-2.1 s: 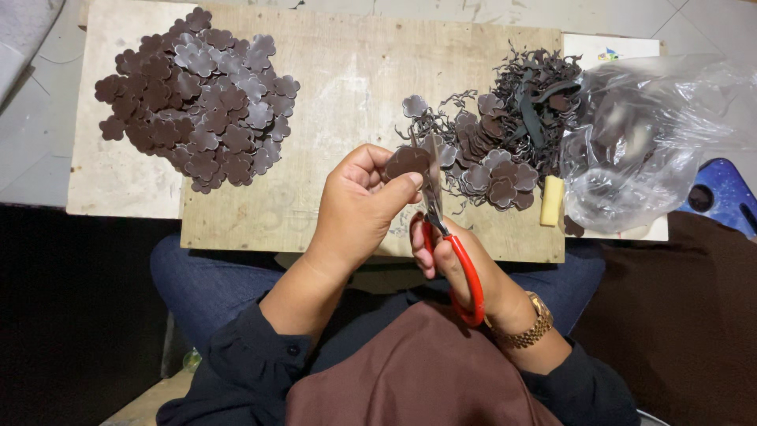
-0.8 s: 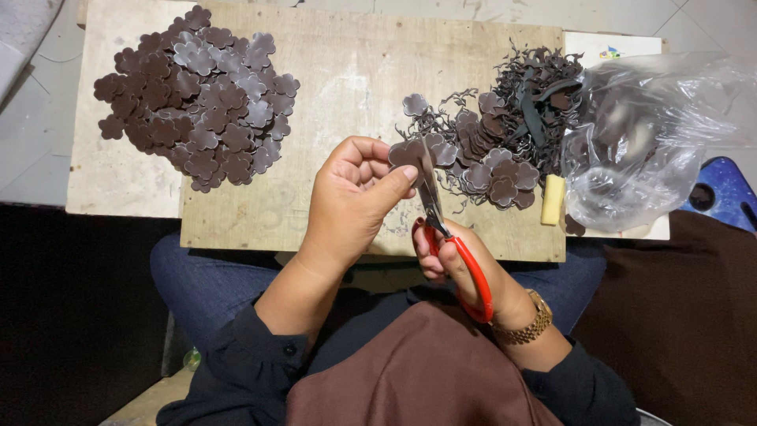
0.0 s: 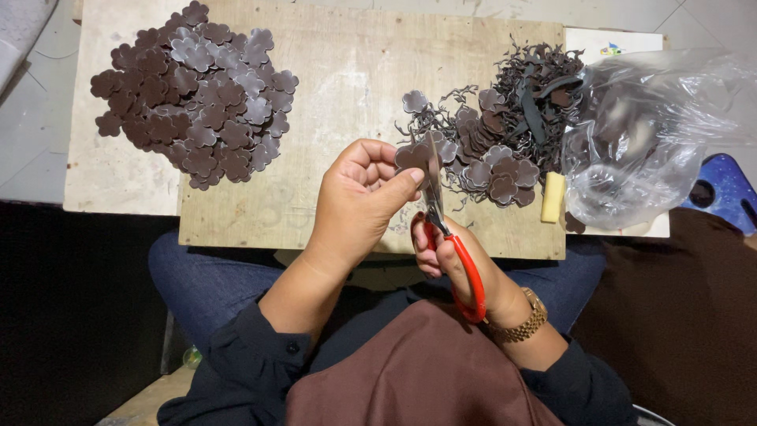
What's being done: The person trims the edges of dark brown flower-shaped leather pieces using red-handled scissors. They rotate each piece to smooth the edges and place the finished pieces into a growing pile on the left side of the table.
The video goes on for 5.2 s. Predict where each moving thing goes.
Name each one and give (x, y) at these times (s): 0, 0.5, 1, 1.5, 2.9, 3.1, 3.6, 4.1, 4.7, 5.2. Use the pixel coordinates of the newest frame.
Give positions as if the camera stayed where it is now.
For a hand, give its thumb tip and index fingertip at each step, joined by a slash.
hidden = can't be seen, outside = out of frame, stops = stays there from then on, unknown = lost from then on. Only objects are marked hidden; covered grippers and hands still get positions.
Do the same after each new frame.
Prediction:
red-handled scissors: (439, 222) (441, 225) (440, 221) (447, 197) (461, 169) (464, 167) (467, 161) stops
dark brown leather flower piece: (414, 159) (420, 173) (420, 178) (355, 170) (372, 149) (374, 147) (376, 146) stops
left hand: (415, 174)/(403, 161) (424, 183)/(418, 176) (421, 186)/(419, 186) (365, 171)/(360, 169) (374, 152)/(369, 144) (377, 150)/(372, 144) (379, 149)/(375, 142) (382, 147)/(377, 140) (383, 150)/(378, 144) (383, 152)/(378, 147)
right hand: (446, 244)/(421, 249) (454, 255)/(417, 252) (453, 245)/(408, 239) (428, 211)/(426, 224) (431, 173)/(432, 187) (435, 169)/(435, 183) (435, 161)/(436, 176) stops

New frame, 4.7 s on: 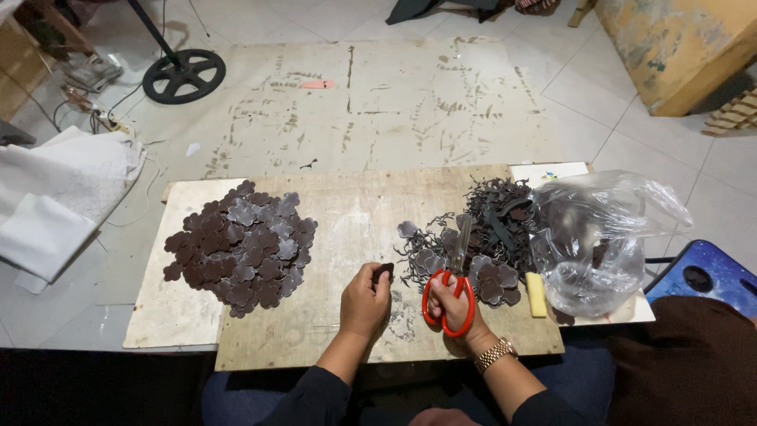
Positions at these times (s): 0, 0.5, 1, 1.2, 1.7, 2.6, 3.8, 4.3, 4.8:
right hand: (431, 274)/(434, 289) (433, 277)/(435, 290) (433, 281)/(436, 294) (432, 281)/(434, 293) (431, 283)/(435, 296) (422, 290)/(425, 300) stops

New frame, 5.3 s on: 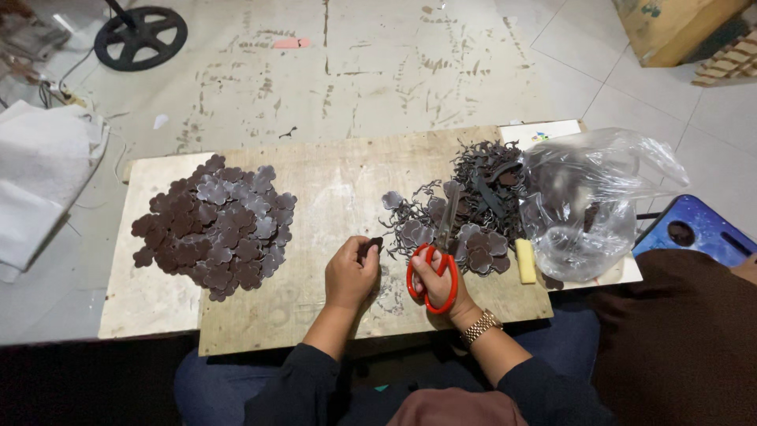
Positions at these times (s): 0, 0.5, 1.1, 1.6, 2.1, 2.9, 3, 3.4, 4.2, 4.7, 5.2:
red-handled scissors: (439, 250) (442, 251) (440, 254) (438, 247) (440, 251) (437, 259) (430, 272) (424, 307) (433, 312) stops
dark brown leather flower piece: (371, 246) (372, 247) (370, 251) (370, 246) (367, 245) (366, 244) (370, 245) (390, 260) (394, 266) (392, 274) (398, 280)
left hand: (375, 247)/(369, 243) (377, 247)/(370, 246) (374, 251)/(366, 251) (374, 246)/(368, 246) (369, 244)/(365, 244) (365, 247)/(363, 243) (367, 249)/(366, 246) (385, 265)/(383, 262) (392, 273)/(388, 268) (391, 281)/(385, 276) (399, 287)/(397, 286)
right hand: (412, 254)/(415, 262) (415, 258)/(418, 267) (415, 265)/(419, 273) (414, 258)/(418, 267) (413, 258)/(418, 268) (415, 272)/(421, 278) (410, 291)/(414, 288) (416, 337)/(395, 323) (428, 347)/(408, 314) (451, 341)/(405, 327) (455, 346)/(407, 326)

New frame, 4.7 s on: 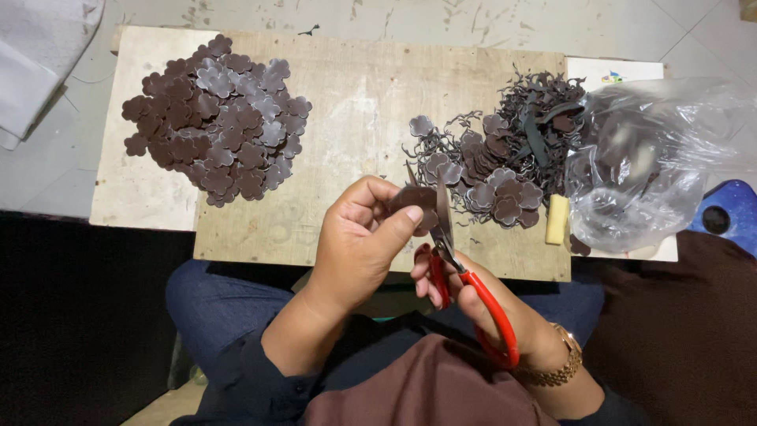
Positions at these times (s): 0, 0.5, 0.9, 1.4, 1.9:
left hand: (413, 214)/(406, 207) (421, 223)/(419, 221) (421, 229)/(416, 225) (421, 226)/(409, 219) (422, 229)/(412, 226)

